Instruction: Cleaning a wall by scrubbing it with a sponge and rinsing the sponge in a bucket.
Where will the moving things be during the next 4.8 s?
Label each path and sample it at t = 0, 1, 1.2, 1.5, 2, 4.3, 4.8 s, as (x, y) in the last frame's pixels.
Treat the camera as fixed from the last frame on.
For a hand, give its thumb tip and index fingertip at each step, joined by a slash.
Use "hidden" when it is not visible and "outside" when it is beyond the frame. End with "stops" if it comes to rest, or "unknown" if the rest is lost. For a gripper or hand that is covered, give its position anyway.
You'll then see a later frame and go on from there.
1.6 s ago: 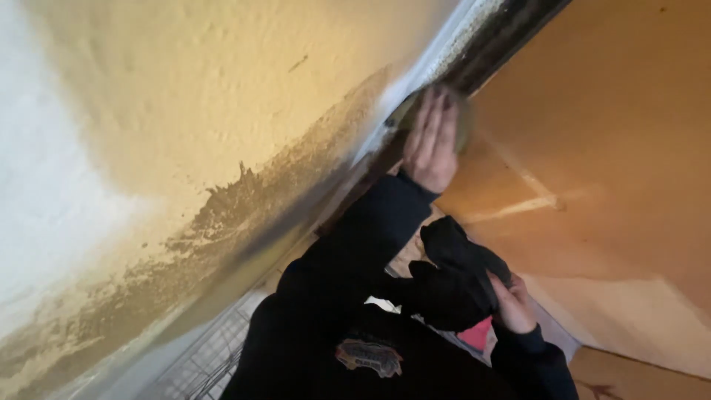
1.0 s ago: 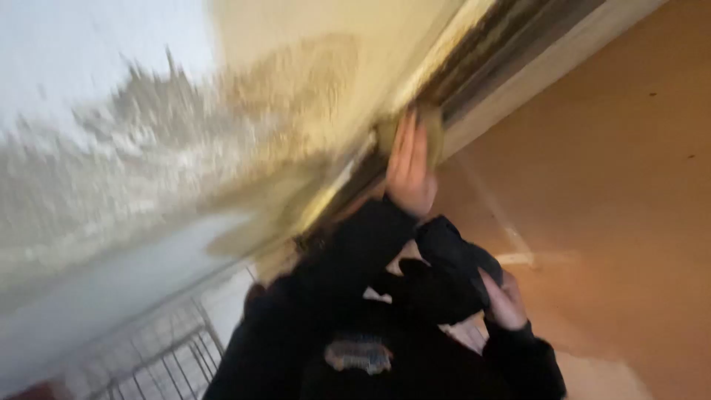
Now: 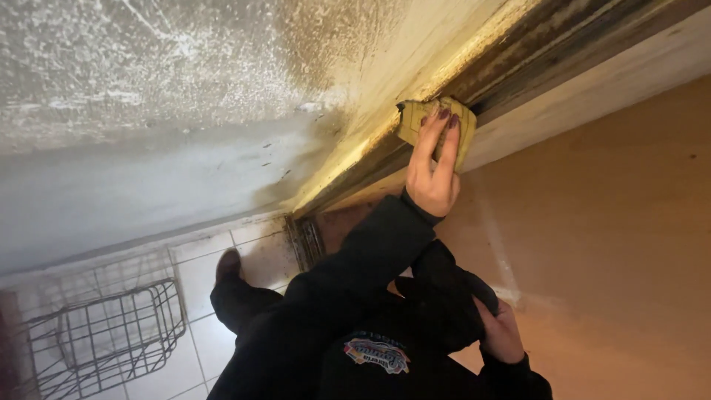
yellow-green scouring sponge: (438, 129) (427, 147) (421, 148) (434, 139) (423, 161) (419, 161) (331, 263)
black cloth: (449, 294) (434, 296) (436, 298) (453, 286) (446, 298) (561, 125) (415, 184)
left hand: (439, 155)/(453, 125) (430, 172)/(438, 151) (421, 177)/(432, 151) (437, 171)/(451, 144) (428, 188)/(446, 164) (422, 185)/(428, 161) (327, 269)/(332, 246)
right hand: (471, 295)/(463, 287) (457, 303)/(447, 294) (459, 301)/(447, 295) (478, 287)/(470, 294) (470, 300)/(460, 291) (577, 128)/(646, 68) (440, 200)/(448, 208)

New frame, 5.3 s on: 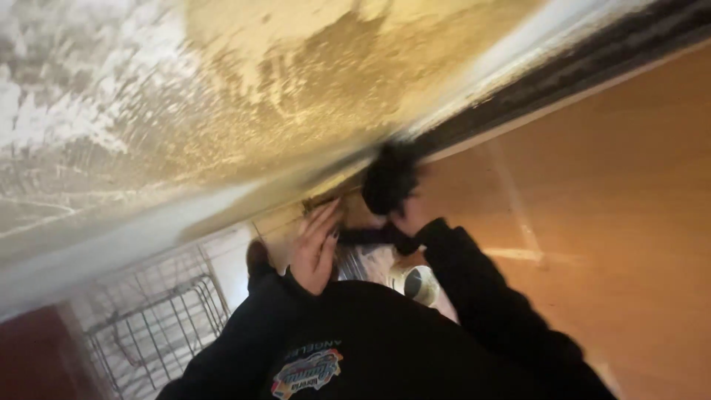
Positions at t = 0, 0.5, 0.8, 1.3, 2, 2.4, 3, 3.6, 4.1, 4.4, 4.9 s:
yellow-green scouring sponge: (324, 213) (441, 242) (455, 240) (448, 277) (445, 295) (453, 288) (461, 280) (453, 274) (476, 274) (512, 256) (470, 167)
black cloth: (391, 183) (437, 265) (440, 246) (426, 247) (361, 258) (368, 230) (383, 234) (357, 236) (353, 231) (352, 231) (316, 238)
left hand: (332, 233)/(344, 208) (433, 248)/(435, 248) (443, 243)/(449, 243) (415, 216)/(432, 195) (362, 267)/(356, 251) (367, 240)/(354, 226) (391, 244)/(372, 225) (355, 246)/(346, 225) (354, 243)/(343, 219) (351, 242)/(339, 220) (310, 240)/(293, 218)
right hand: (392, 210)/(395, 202) (442, 220)/(444, 211) (456, 225)/(465, 215) (458, 257)/(444, 251) (448, 290)/(440, 295) (451, 271)/(455, 276) (462, 279)/(469, 277) (448, 274)/(449, 276) (479, 281)/(489, 283) (525, 269)/(522, 258) (480, 194)/(478, 180)

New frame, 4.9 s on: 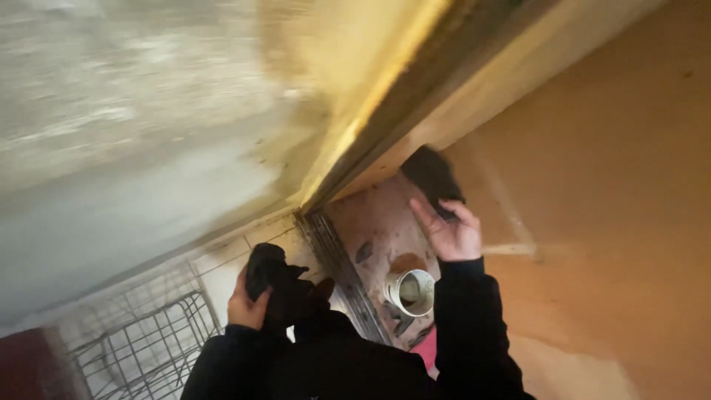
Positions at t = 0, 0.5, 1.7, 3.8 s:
yellow-green scouring sponge: (431, 178) (431, 73) (446, 55) (436, 97)
black cloth: (278, 284) (224, 287) (237, 292) (257, 285)
left hand: (270, 288)/(248, 265) (221, 293)/(197, 275) (233, 303)/(214, 280) (258, 294)/(245, 267)
right hand: (447, 207)/(443, 191) (439, 116)/(436, 70) (412, 113)/(427, 79) (444, 130)/(438, 97)

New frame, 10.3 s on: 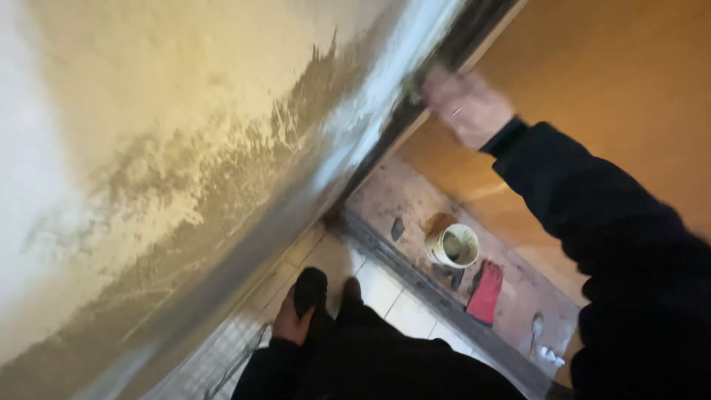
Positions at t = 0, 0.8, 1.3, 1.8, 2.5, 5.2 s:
yellow-green scouring sponge: (422, 84) (445, 56) (477, 4) (466, 35) (453, 70) (399, 97)
right hand: (439, 116)/(423, 94) (452, 93)/(432, 72) (516, 39)/(487, 22) unknown

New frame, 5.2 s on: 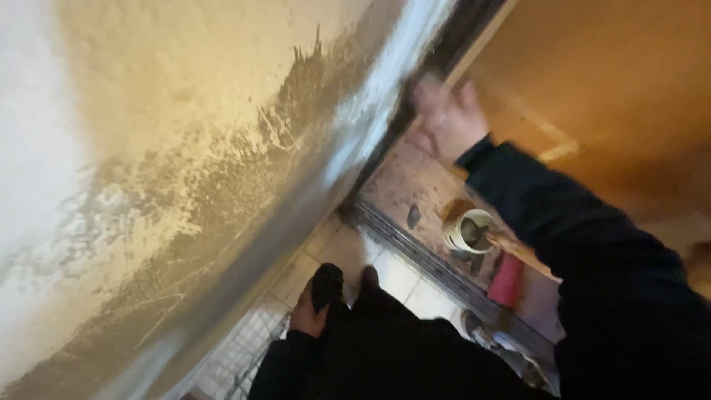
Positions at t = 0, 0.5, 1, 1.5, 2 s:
yellow-green scouring sponge: (422, 87) (421, 109) (404, 131) (405, 129) (421, 116)
black cloth: (328, 288) (327, 291) (327, 295) (328, 294) (329, 303)
right hand: (417, 130)/(414, 97) (417, 148)/(421, 107) (398, 166)/(400, 132) (403, 164)/(405, 131) (399, 167)/(408, 125)

